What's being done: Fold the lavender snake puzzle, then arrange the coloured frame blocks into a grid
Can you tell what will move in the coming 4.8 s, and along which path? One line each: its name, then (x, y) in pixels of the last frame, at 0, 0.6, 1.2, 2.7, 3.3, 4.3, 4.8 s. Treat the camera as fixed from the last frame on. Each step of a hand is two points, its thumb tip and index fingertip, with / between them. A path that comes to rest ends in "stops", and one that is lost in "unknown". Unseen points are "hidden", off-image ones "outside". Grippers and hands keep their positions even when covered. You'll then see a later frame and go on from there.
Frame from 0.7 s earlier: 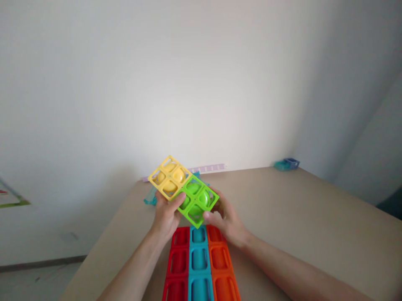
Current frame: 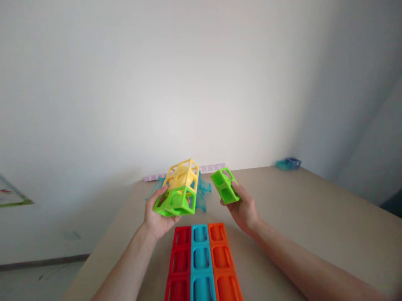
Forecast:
green and yellow frame block pair: (190, 167) (222, 204) (218, 199) (221, 193) (219, 196) (249, 216) (246, 240)
green and yellow frame block pair: (184, 190) (202, 236) (202, 238) (200, 231) (203, 241) (150, 238) (139, 258)
green and yellow frame block pair: (170, 192) (186, 222) (184, 227) (180, 223) (183, 234) (124, 244) (113, 271)
green and yellow frame block pair: (176, 171) (208, 193) (201, 192) (194, 188) (197, 194) (141, 199) (121, 228)
left hand: (170, 187)/(179, 187) (190, 218)/(200, 195) (193, 216)/(196, 191) (188, 213)/(188, 183) (201, 223)/(194, 188) (145, 220)/(143, 197) (128, 241)/(119, 227)
right hand: (231, 183)/(225, 180) (221, 185)/(219, 200) (215, 192)/(213, 191) (221, 190)/(218, 187) (214, 195)/(219, 191) (242, 219)/(230, 202) (240, 251)/(230, 234)

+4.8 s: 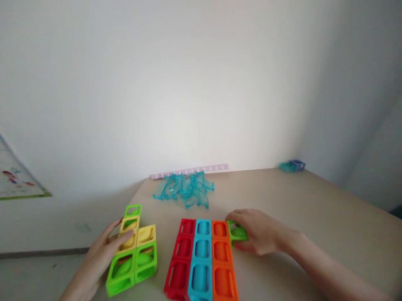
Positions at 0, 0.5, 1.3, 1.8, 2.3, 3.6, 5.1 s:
green and yellow frame block pair: (146, 247) (143, 241) (143, 241) (143, 241) (143, 241) (145, 241) (198, 244)
green and yellow frame block pair: (124, 255) (121, 259) (121, 259) (121, 259) (121, 259) (124, 260) (164, 290)
green and yellow frame block pair: (131, 218) (132, 221) (132, 221) (132, 221) (132, 221) (120, 225) (133, 258)
red, blue and orange frame block row: (203, 228) (203, 228) (204, 231) (207, 231) (204, 239) (204, 219) (204, 219)
red, blue and orange frame block row: (202, 249) (202, 249) (201, 249) (202, 251) (226, 263) (234, 249) (243, 250)
red, blue and orange frame block row: (200, 280) (200, 280) (200, 280) (202, 283) (232, 298) (247, 277) (252, 275)
left hand: (137, 230)/(129, 218) (175, 259)/(180, 241) (233, 235)/(236, 235) (234, 233)/(232, 238) (233, 232)/(231, 238) (131, 240)/(139, 225) (160, 276)/(158, 245)
right hand: (239, 245)/(230, 230) (204, 235)/(189, 227) (189, 275)/(188, 256) (195, 280)/(191, 262) (225, 294)/(216, 277) (231, 277)/(222, 256) (203, 243)/(199, 248)

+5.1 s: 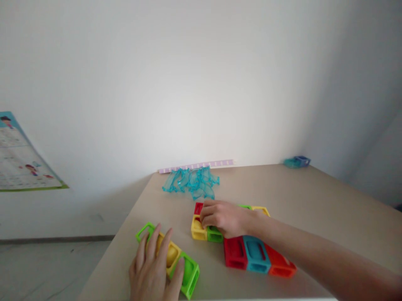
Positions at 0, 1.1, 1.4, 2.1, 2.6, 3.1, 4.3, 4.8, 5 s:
green and yellow frame block pair: (207, 229) (206, 220) stops
green and yellow frame block pair: (178, 266) (167, 248) (167, 248) (167, 248) (167, 248) (167, 245) (155, 256) (234, 260) (275, 262)
green and yellow frame block pair: (151, 238) (145, 230) (145, 230) (145, 230) (145, 230) (141, 232) (143, 230) (146, 251) (165, 263)
red, blue and orange frame block row: (257, 255) (256, 253) (252, 252) (230, 262) (213, 248) (212, 238) stops
left hand: (174, 255)/(171, 230) (238, 258)/(241, 244) (271, 265)/(265, 252) (243, 276)/(245, 270) (205, 262)/(214, 247) (174, 255)/(171, 229) (147, 239)/(158, 233) (152, 252)/(155, 233) (176, 266)/(175, 245)
right hand: (211, 228)/(208, 232) (220, 220)/(207, 211) (216, 224)/(203, 211) (215, 220)/(203, 211) (215, 220)/(201, 211) (214, 247)/(197, 219) (146, 266)/(149, 260) unknown

